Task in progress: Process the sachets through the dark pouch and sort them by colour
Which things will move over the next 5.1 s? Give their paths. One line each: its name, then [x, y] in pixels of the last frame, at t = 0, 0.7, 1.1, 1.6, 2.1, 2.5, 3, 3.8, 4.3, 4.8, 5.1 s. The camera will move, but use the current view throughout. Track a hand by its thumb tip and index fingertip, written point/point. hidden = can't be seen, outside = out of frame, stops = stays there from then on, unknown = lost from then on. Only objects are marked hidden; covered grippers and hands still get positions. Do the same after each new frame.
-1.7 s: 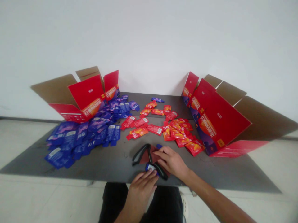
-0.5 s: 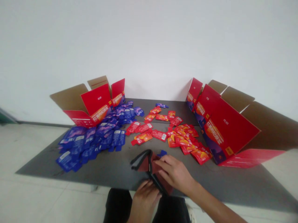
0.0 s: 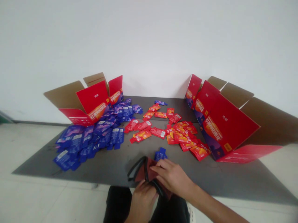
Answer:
dark brown pouch with black trim: [148, 173] [154, 155] [148, 174] [155, 150] [161, 144] [189, 167] [182, 165] [169, 161] [153, 149] [152, 146] [151, 165]
blue sachet: [160, 158] [157, 169] [160, 158] [157, 170] [158, 166] [162, 164] [162, 168] [158, 167] [158, 168] [158, 167] [157, 171]
left hand: [156, 187]/[159, 191] [157, 188]/[163, 182] [157, 187]/[160, 191] [157, 187]/[163, 183] [161, 189]/[163, 183] [166, 157]/[159, 146] [166, 153]/[163, 155] [165, 198]/[167, 186] [160, 191]/[167, 187] stops
right hand: [158, 172]/[152, 165] [160, 158]/[157, 152] [159, 172]/[153, 166] [161, 155]/[157, 148] [166, 146]/[163, 141] [196, 168]/[194, 163] unknown

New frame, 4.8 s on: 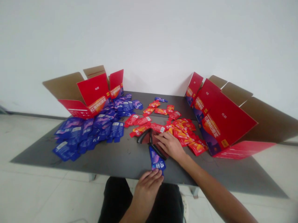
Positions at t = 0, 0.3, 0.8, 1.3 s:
dark brown pouch with black trim: [152, 140] [151, 158] [150, 165] [150, 157]
blue sachet: [157, 160] [155, 164] [155, 152] [156, 149]
right hand: [158, 145]/[154, 139] [157, 159]/[152, 154] [159, 164]/[153, 158] [158, 157]/[153, 151]

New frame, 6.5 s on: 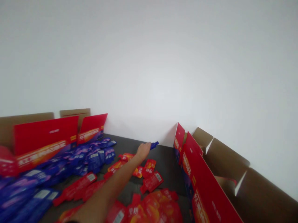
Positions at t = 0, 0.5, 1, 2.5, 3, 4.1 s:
blue sachet: [153, 146] outside outside outside outside outside
left hand: [153, 150]/[152, 146] [136, 194]/[132, 207] outside unknown

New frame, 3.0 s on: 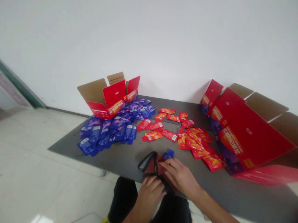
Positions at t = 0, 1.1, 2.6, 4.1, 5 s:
dark brown pouch with black trim: [156, 169] [165, 149] [160, 157] [198, 171] [166, 169]
blue sachet: [168, 155] [164, 168] [162, 171] [166, 166] [164, 176]
left hand: [166, 191]/[168, 184] [166, 190]/[169, 182] [163, 189]/[168, 182] [173, 158]/[170, 149] [168, 203]/[173, 196]
right hand: [168, 166]/[162, 159] [170, 156]/[167, 151] [166, 161]/[164, 155] [206, 174]/[205, 169] [177, 175]/[173, 166]

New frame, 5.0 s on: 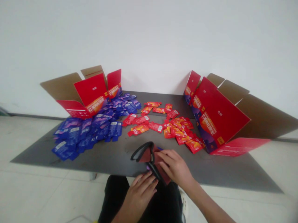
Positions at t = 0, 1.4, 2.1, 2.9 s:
dark brown pouch with black trim: [152, 159] [145, 163] [154, 145] [150, 153]
blue sachet: [151, 165] [158, 151] [155, 161] [151, 166]
left hand: [155, 188]/[159, 181] [148, 180]/[158, 182] stops
right hand: [162, 162]/[158, 154] [156, 160]/[151, 153] [160, 148]/[157, 143] [158, 156]/[153, 150]

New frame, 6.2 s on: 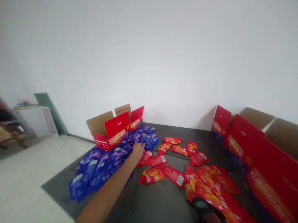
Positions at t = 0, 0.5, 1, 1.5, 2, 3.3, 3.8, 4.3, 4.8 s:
dark brown pouch with black trim: hidden outside outside outside outside outside [164, 212] [163, 204] [158, 209]
red and orange sachet: [152, 176] [152, 176] [152, 176] [157, 175] hidden outside outside outside outside

